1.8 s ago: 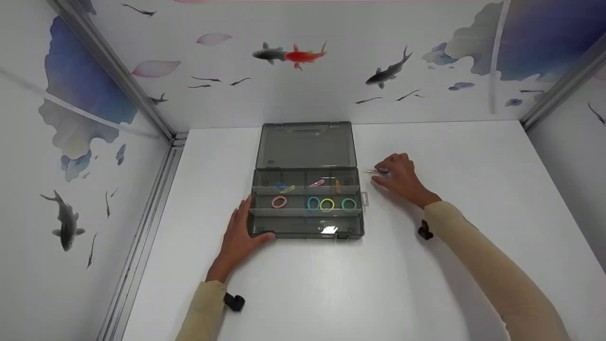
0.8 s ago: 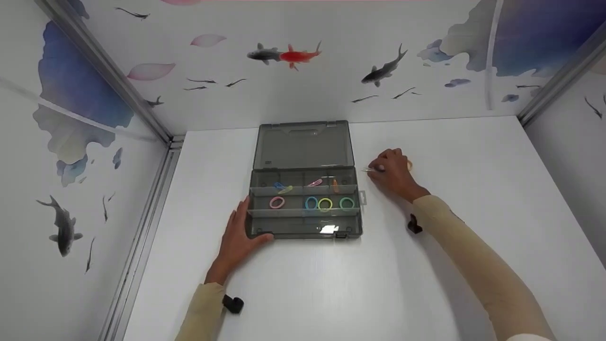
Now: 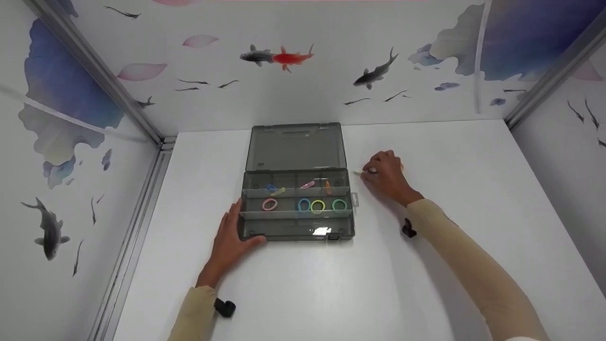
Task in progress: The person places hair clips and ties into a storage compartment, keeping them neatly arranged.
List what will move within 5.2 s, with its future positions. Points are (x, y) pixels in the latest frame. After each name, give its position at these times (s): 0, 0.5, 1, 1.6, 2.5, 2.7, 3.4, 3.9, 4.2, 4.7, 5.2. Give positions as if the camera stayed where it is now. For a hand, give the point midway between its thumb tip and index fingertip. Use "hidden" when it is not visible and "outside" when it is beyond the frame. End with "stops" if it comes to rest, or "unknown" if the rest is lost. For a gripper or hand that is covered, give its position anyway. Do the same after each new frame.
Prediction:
white hair clip: (358, 172) (359, 171) (351, 170) (331, 171) (307, 178) (304, 178) (296, 179) (297, 191) stops
right hand: (366, 174) (367, 174) (358, 174) (341, 175) (316, 181) (313, 181) (305, 182) (307, 180) (324, 170) (355, 166) (377, 168)

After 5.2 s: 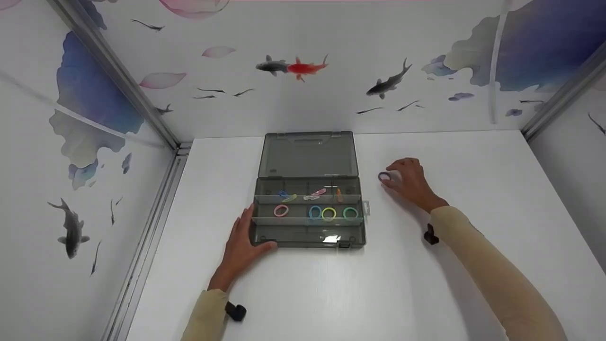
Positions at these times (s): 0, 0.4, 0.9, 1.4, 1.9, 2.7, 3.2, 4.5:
purple hair tie: (384, 177) (384, 177) (384, 177) (375, 178) (366, 183) (337, 195) (319, 202) (301, 208)
right hand: (389, 178) (389, 179) (389, 180) (379, 181) (368, 186) (342, 199) (328, 204) (310, 211)

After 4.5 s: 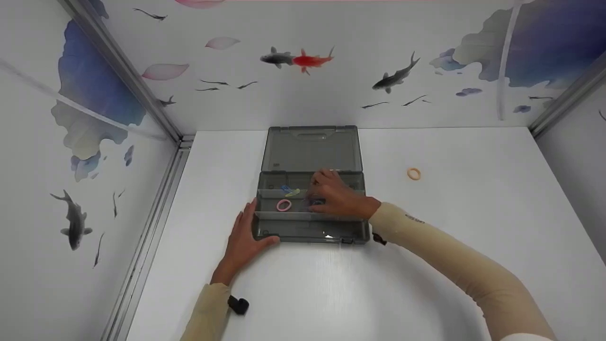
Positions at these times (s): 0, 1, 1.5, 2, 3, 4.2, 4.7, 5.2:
orange hair tie: (414, 173) (414, 173) (414, 173) (414, 173) (414, 174) (383, 172) (365, 177) (351, 180)
right hand: (313, 206) (345, 190) (373, 178) (397, 175) (419, 177) (388, 176) (371, 181) (355, 185)

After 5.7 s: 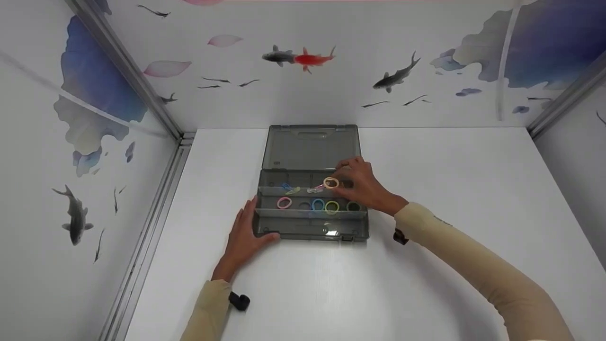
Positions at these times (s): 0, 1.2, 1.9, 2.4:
orange hair tie: (330, 183) (291, 197) (276, 201) (271, 202)
right hand: (336, 187) (298, 200) (282, 205) (276, 204)

